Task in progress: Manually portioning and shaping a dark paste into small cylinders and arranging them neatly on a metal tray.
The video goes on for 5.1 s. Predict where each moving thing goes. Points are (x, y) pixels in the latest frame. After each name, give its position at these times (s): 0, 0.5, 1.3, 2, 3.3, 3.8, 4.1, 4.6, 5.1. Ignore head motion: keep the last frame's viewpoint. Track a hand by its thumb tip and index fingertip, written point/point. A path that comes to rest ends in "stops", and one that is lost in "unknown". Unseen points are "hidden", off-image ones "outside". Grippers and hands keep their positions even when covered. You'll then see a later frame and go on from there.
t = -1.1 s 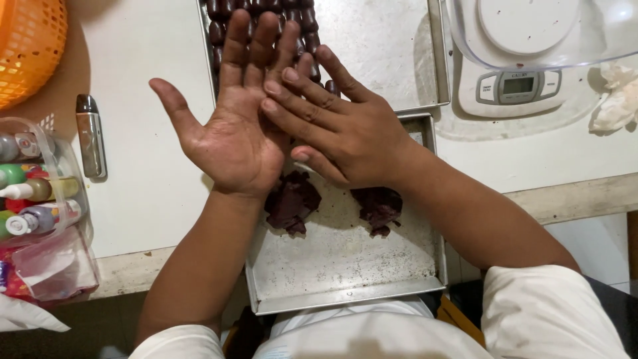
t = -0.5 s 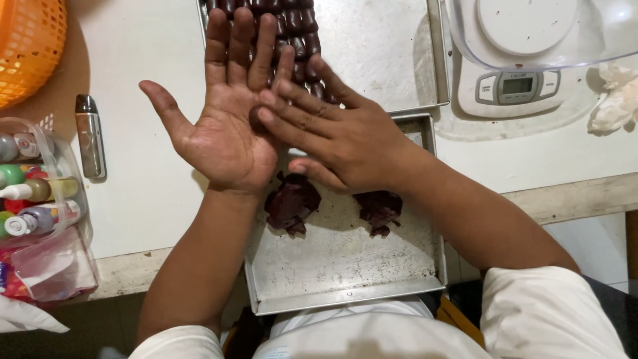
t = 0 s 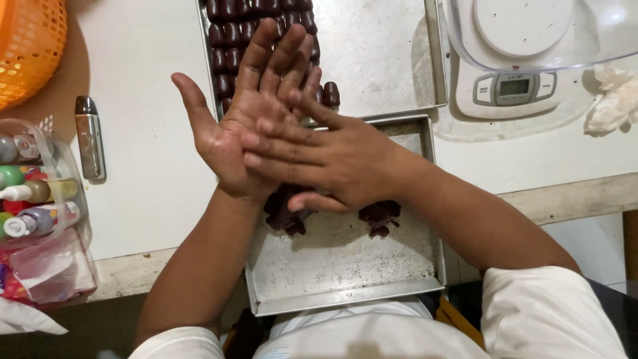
small dark paste cylinder: hidden hidden hidden hidden (251, 121) (253, 123) (252, 124) (247, 136) (270, 132)
left hand: (174, 81)/(269, 23) (172, 81)/(268, 20) (164, 83)/(255, 18) (160, 85)/(251, 18) (157, 88)/(247, 18) (157, 88)/(246, 17) (157, 88)/(247, 18) (158, 87)/(247, 16) (182, 78)/(271, 28)
right hand: (286, 204)/(250, 151) (287, 172)/(259, 115) (285, 192)/(249, 146) (284, 193)/(250, 137) (285, 179)/(255, 121) (283, 179)/(257, 118) (286, 176)/(259, 116) (286, 193)/(255, 137) (294, 163)/(269, 117)

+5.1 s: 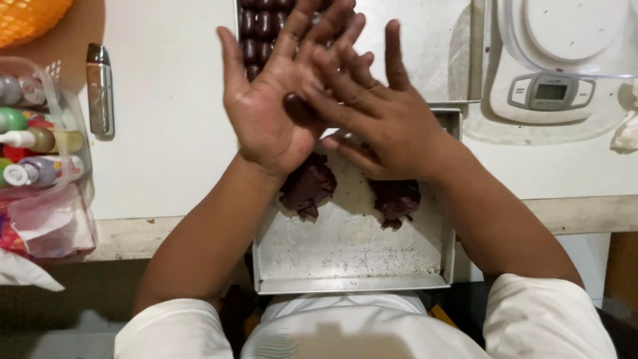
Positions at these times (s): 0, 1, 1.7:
small dark paste cylinder: (298, 107) (346, 91) (370, 44)
left hand: (216, 34)/outside (236, 24)/outside (189, 8)/outside
right hand: (317, 143)/(299, 91) (333, 106)/(340, 63) (366, 58)/(371, 27)

